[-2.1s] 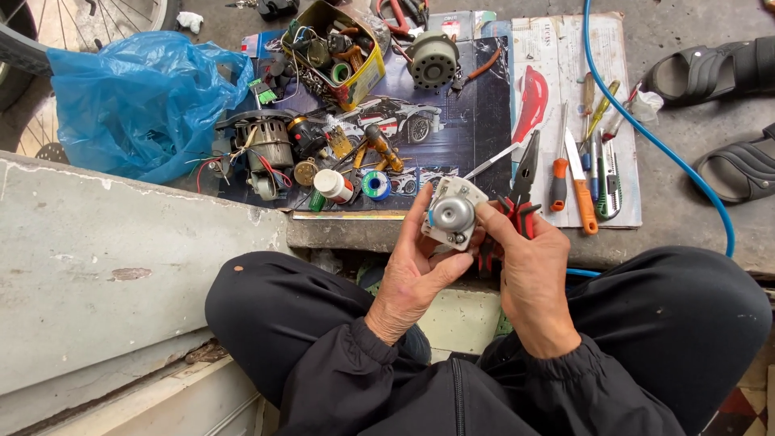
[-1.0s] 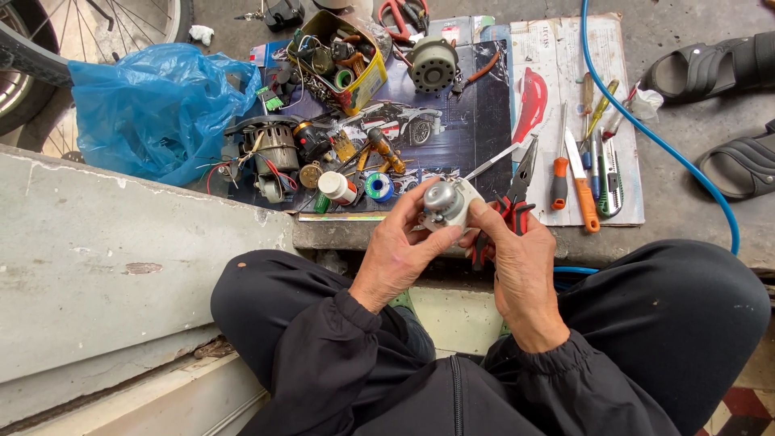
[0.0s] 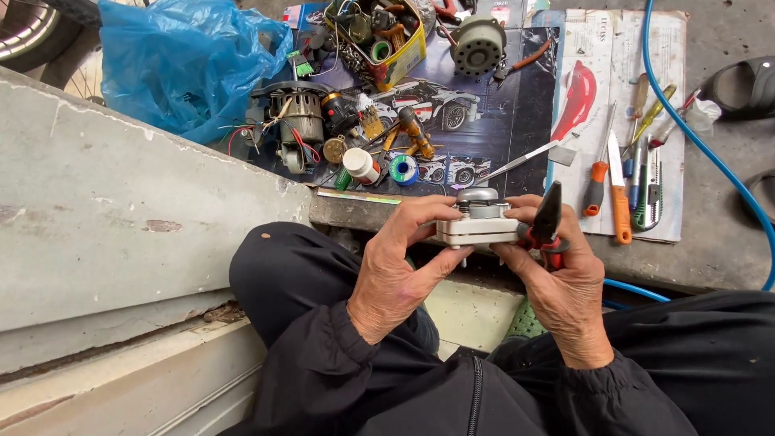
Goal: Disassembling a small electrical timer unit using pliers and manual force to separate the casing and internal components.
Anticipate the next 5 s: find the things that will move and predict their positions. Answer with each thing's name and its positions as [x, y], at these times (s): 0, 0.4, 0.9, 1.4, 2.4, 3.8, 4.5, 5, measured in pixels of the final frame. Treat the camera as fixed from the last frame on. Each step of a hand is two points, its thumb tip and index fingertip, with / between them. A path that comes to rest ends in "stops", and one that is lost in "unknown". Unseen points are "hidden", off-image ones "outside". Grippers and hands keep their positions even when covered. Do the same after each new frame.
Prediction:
white timer unit with metal bell: [477, 223] [469, 226] [466, 232] [465, 235] [460, 244] [453, 237] [467, 238] [486, 242]
red and black needle-nose pliers: [544, 230] [529, 234] [514, 244] [514, 248] [508, 223] [515, 244] [520, 218] [544, 215]
left hand: [475, 247]/[459, 208] [466, 246]/[451, 218] [455, 257]/[441, 228] [456, 258]/[457, 231] [456, 241]/[444, 233] [439, 235]/[440, 229] [458, 247]/[448, 227] [497, 259]/[485, 225]
right hand: [492, 244]/[511, 214] [480, 244]/[501, 220] [474, 259]/[496, 233] [473, 264]/[493, 239] [488, 235]/[494, 239] [493, 261]/[494, 256] [495, 234]/[494, 221] [525, 243]/[523, 249]

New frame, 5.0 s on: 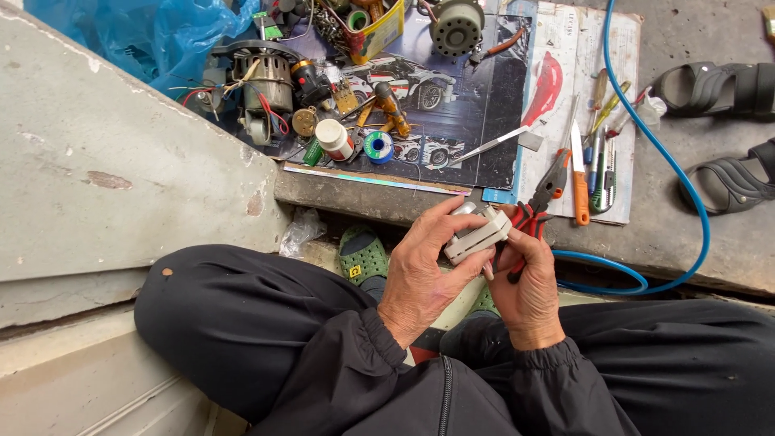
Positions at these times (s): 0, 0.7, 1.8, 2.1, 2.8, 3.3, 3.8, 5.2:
white timer unit with metal bell: [477, 234] [473, 236] [478, 242] [475, 244] [470, 248] [462, 254] [461, 254] [475, 227]
red and black needle-nose pliers: [535, 207] [521, 214] [521, 216] [529, 217] [519, 209] [510, 220] [506, 226] [531, 239]
left hand: [492, 251]/[482, 215] [483, 248]/[466, 200] [493, 252]/[480, 204] [490, 256]/[476, 207] [491, 259]/[460, 227] [482, 258]/[453, 226] [477, 264]/[447, 233] [484, 261]/[466, 204]
right hand: [514, 236]/[511, 242] [501, 240]/[507, 250] [496, 247]/[510, 264] [502, 244]/[503, 231] [496, 233]/[491, 213] [480, 248]/[487, 235] [476, 253]/[487, 244] [494, 248]/[516, 226]

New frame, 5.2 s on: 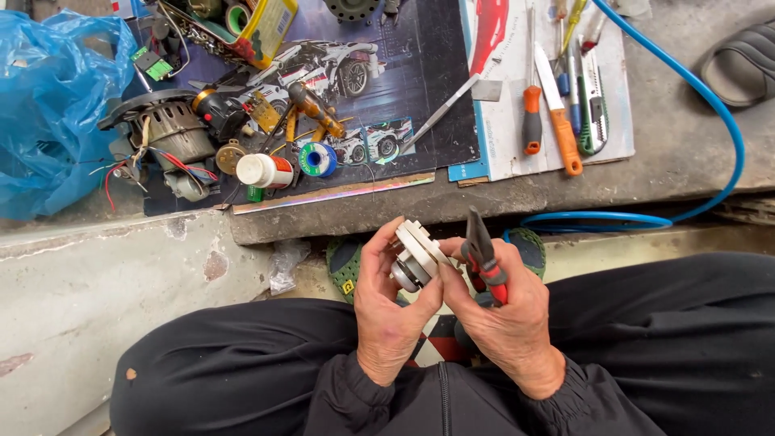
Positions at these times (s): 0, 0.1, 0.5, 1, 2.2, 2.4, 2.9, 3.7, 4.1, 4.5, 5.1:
white timer unit with metal bell: [418, 254] [419, 252] [425, 240] [430, 246] [419, 259] [418, 259] [422, 255] [431, 249] [434, 249] [428, 255] [428, 253]
red and black needle-nose pliers: [482, 257] [483, 259] [483, 247] [487, 263] [498, 238] [491, 239] [495, 239] [499, 228] [506, 227] [507, 224] [500, 225]
left hand: [441, 285]/[405, 225] [441, 285]/[403, 223] [454, 267]/[405, 213] [456, 273]/[412, 220] [446, 305]/[395, 240] [445, 302]/[394, 242] [440, 296]/[399, 243] [426, 281]/[407, 251] [425, 280]/[405, 252] [442, 298]/[395, 232] [452, 300]/[404, 232]
right hand: [444, 275]/[458, 248] [446, 274]/[455, 249] [442, 269]/[459, 240] [443, 270]/[463, 248] [447, 246]/[461, 245] [444, 249]/[461, 249] [445, 248]/[463, 243] [455, 240]/[473, 233] [459, 237]/[476, 231] [458, 241]/[471, 236] [451, 240]/[465, 234]

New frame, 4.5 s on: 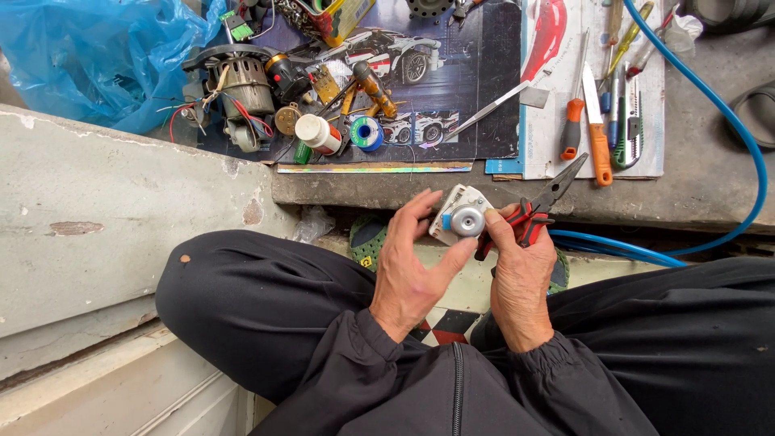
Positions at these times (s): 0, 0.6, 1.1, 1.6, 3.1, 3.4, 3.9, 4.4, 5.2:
white timer unit with metal bell: [463, 218] [462, 219] [460, 216] [460, 218] [499, 144] [463, 176] [411, 105] [414, 42] [424, 48]
left hand: [477, 244]/[438, 190] [480, 258]/[447, 189] [475, 247]/[447, 193] [476, 246]/[452, 198] [458, 125]/[520, 108] [408, 143]/[486, 118] [349, 75]/[424, 15] [369, 34]/outside [371, 29]/[409, 16]
right hand: [490, 215]/[502, 214] [484, 215]/[496, 213] [482, 208]/[494, 209] [482, 210]/[494, 210] [522, 207]/[570, 88] [458, 263]/[503, 93] [415, 196]/[451, 11] [424, 128]/outside [432, 103]/[451, 10]

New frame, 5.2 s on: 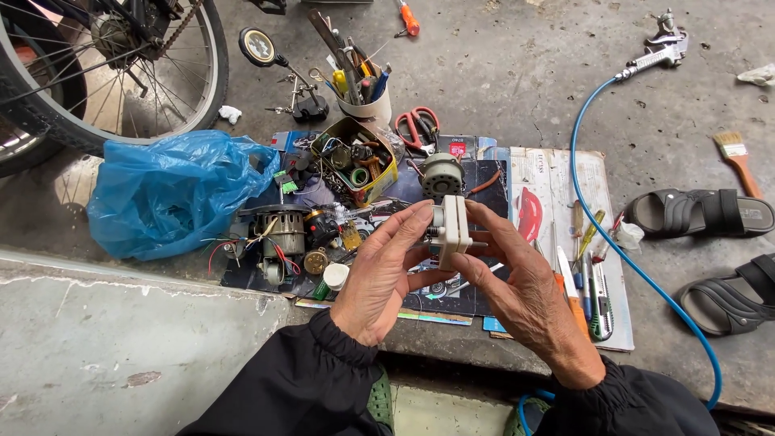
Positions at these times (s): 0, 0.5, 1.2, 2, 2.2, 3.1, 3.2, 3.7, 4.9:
white timer unit with metal bell: [449, 230] [446, 226] [446, 227] [449, 236] [450, 239] [435, 270] [414, 296] [378, 386] [384, 394]
left hand: [418, 219]/[436, 204] [417, 216]/[426, 210] [417, 218]/[419, 209] [409, 223]/[423, 219] [412, 226]/[422, 222] [394, 265]/[410, 264] [375, 291]/[389, 292] [339, 396]/[361, 390] [352, 394]/[359, 376]
right hand: [455, 269]/[466, 207] [453, 264]/[451, 212] [461, 264]/[458, 220] [478, 255]/[459, 215] [479, 257]/[462, 215] [463, 274]/[444, 255] [450, 299]/[433, 282] [420, 385]/[401, 365] [408, 396]/[402, 364]

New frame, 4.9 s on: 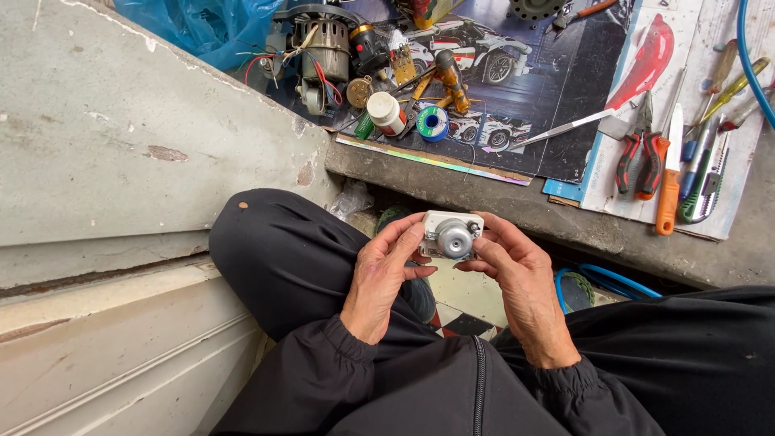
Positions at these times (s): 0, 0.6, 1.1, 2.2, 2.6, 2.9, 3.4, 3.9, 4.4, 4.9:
white timer unit with metal bell: [452, 236] [451, 237] [444, 239] [443, 223] [453, 219] [466, 211] [484, 208] [482, 210] [478, 212] [474, 213]
left hand: [421, 228]/[428, 217] [420, 227]/[429, 216] [419, 221]/[427, 215] [430, 225]/[425, 208] [441, 214]/[439, 206] [455, 204]/[452, 198] [457, 205]/[464, 202] [459, 211]/[466, 208] [462, 209]/[464, 204] [460, 207]/[464, 201]
right hand: [478, 242]/[475, 213] [475, 245]/[475, 216] [459, 255]/[469, 217] [456, 243]/[462, 218] [467, 238]/[471, 220] [490, 223]/[485, 204] [495, 216]/[498, 209] [496, 221]/[494, 213] stops

